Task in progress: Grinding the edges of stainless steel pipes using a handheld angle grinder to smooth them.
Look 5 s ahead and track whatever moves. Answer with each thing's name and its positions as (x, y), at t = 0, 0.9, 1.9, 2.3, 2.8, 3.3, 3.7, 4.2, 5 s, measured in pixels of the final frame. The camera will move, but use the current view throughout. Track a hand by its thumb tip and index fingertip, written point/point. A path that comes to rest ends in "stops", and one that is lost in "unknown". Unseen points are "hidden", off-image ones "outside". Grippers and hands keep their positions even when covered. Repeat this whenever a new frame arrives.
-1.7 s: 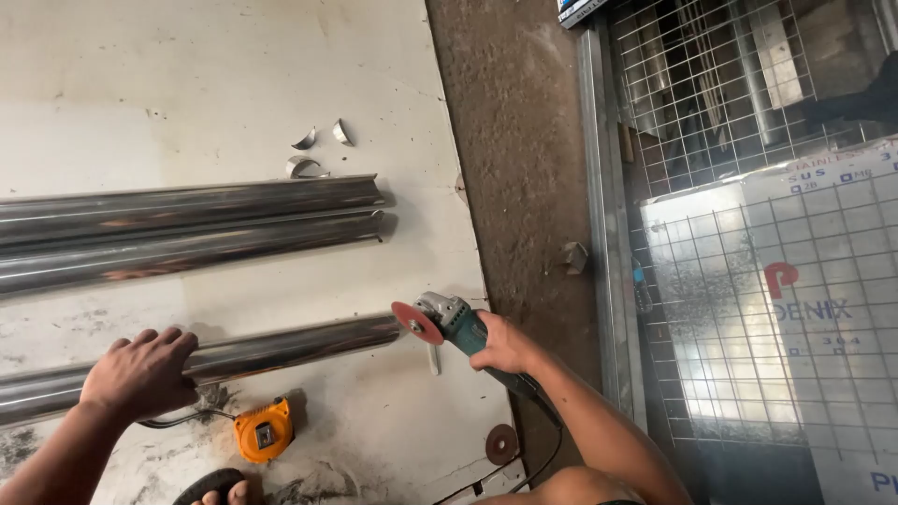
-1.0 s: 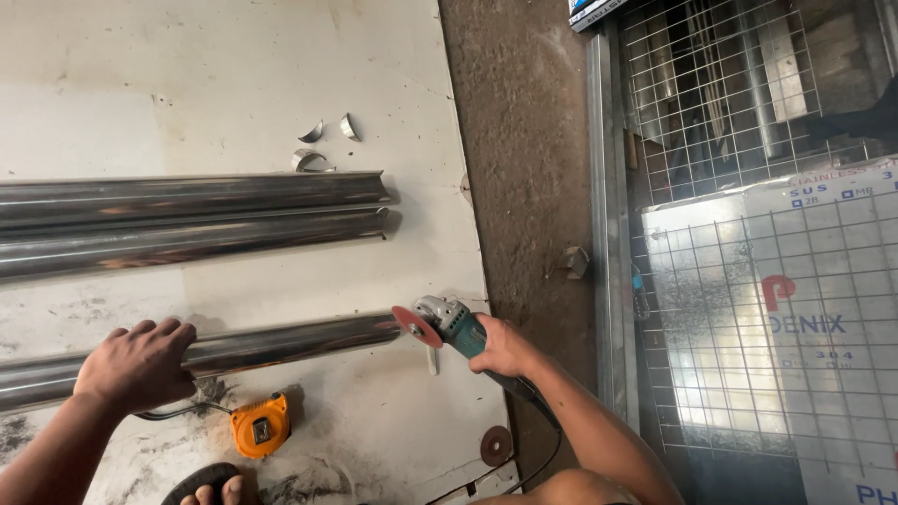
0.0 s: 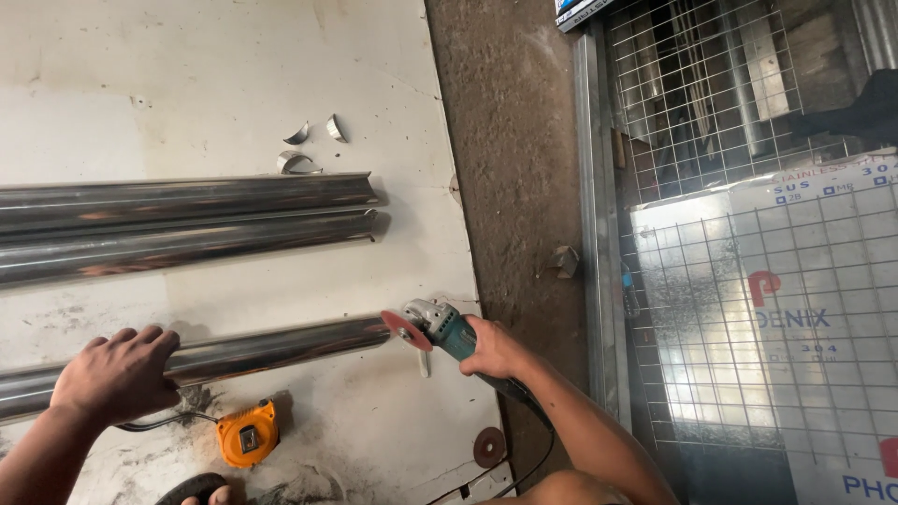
green angle grinder with red disc: (453, 335) (450, 329) (446, 328) (443, 327) (440, 325) (436, 323) (455, 328) (452, 348) (452, 347)
left hand: (169, 389)/(166, 357) (167, 386)/(167, 355) (171, 387)/(167, 359) (170, 387)/(167, 357) (168, 388)/(166, 358) (170, 390)/(167, 356) (176, 398)/(173, 361) (189, 393)/(188, 342) (190, 390)/(188, 342)
right hand: (465, 370)/(466, 345) (461, 365)/(458, 335) (458, 363)/(453, 332) (453, 363)/(449, 329) (455, 362)/(435, 309) (447, 363)/(447, 341) (459, 364)/(463, 340) (459, 386)/(466, 362) (459, 384)/(464, 360)

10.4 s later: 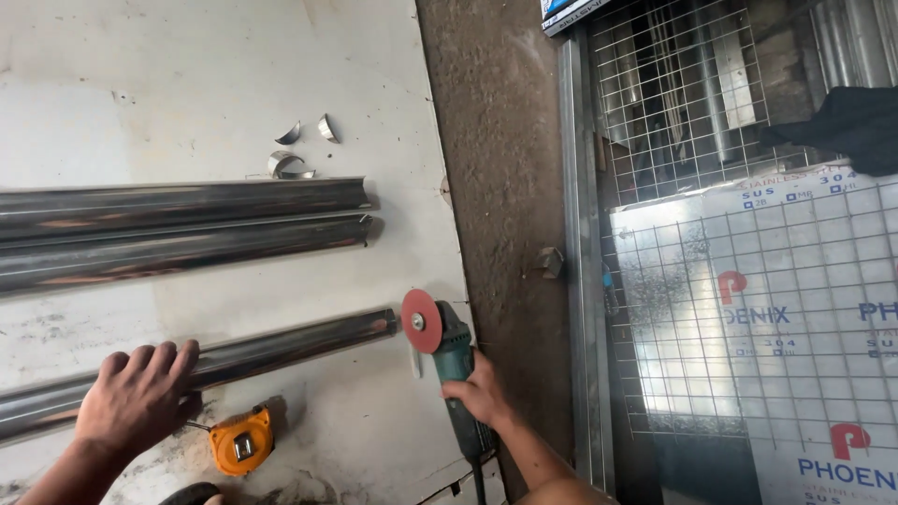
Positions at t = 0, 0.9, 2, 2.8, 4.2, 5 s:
stainless steel pipe: (212, 366) (226, 348) (226, 349) (228, 350) (245, 338) (246, 339)
left hand: (198, 402)/(188, 345) (213, 384)/(213, 328) (213, 384)/(212, 329) (213, 385)/(210, 329) (239, 370)/(222, 323) (238, 371)/(224, 321)

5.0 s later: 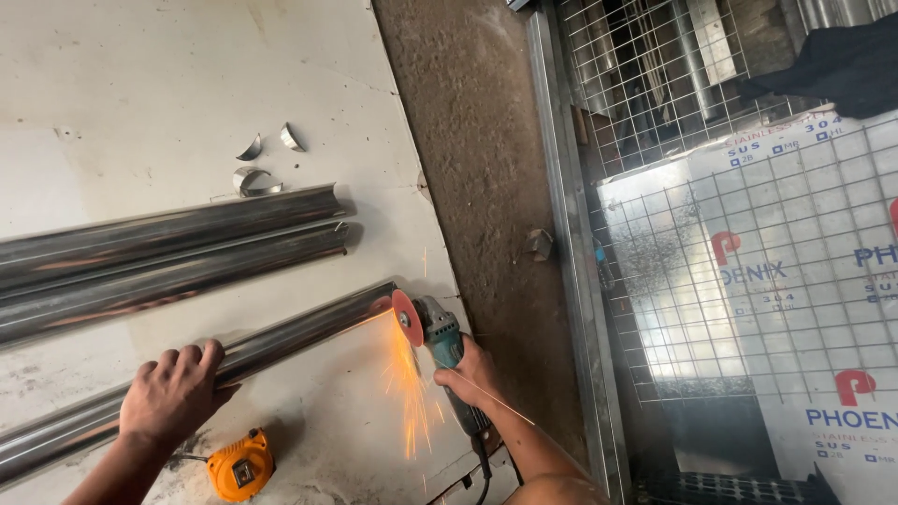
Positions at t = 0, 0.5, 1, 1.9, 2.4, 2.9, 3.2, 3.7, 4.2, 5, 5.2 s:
right hand: (441, 377)/(449, 358) (434, 374)/(443, 357) (436, 369)/(450, 356) (432, 370)/(442, 355) (432, 368)/(447, 352) (429, 366)/(444, 352) (428, 363)/(439, 349) (424, 363)/(437, 352) (425, 372)/(438, 360) stops

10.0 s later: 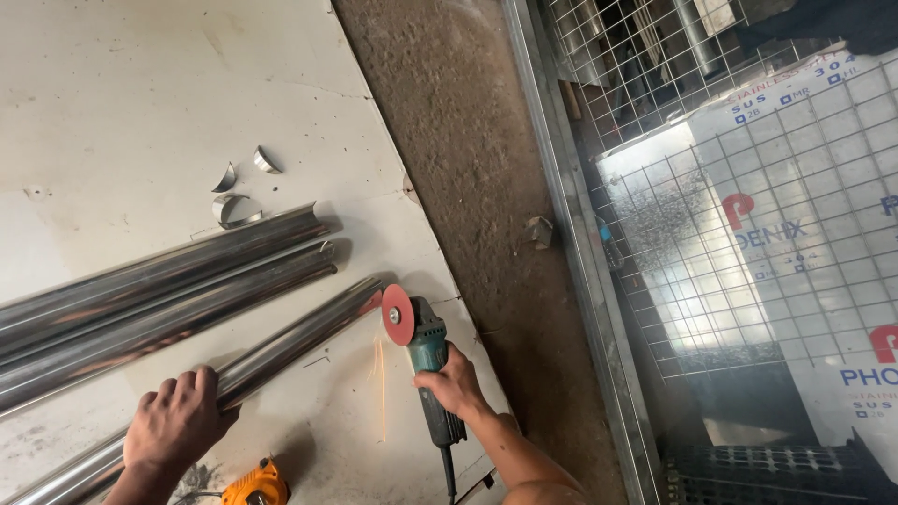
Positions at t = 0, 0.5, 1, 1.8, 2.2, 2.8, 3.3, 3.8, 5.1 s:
green angle grinder with red disc: (428, 352) (429, 351) (429, 351) (428, 345) (429, 352) (428, 353) (428, 353) (428, 350) (453, 351)
left hand: (237, 411)/(200, 385) (238, 411)/(199, 383) (238, 410)/(201, 384) (234, 412)/(203, 391) (233, 405)/(200, 390) (239, 411)/(200, 389) (240, 406)/(202, 391) (239, 412)/(197, 391) (222, 422)/(191, 397)
right hand: (417, 380)/(429, 366) (417, 379)/(428, 366) (417, 381)/(429, 366) (411, 367)/(420, 355) (415, 379)/(425, 364) (413, 380)/(425, 367) (414, 380)/(425, 366) (413, 378)/(425, 363) (440, 377)/(448, 363)

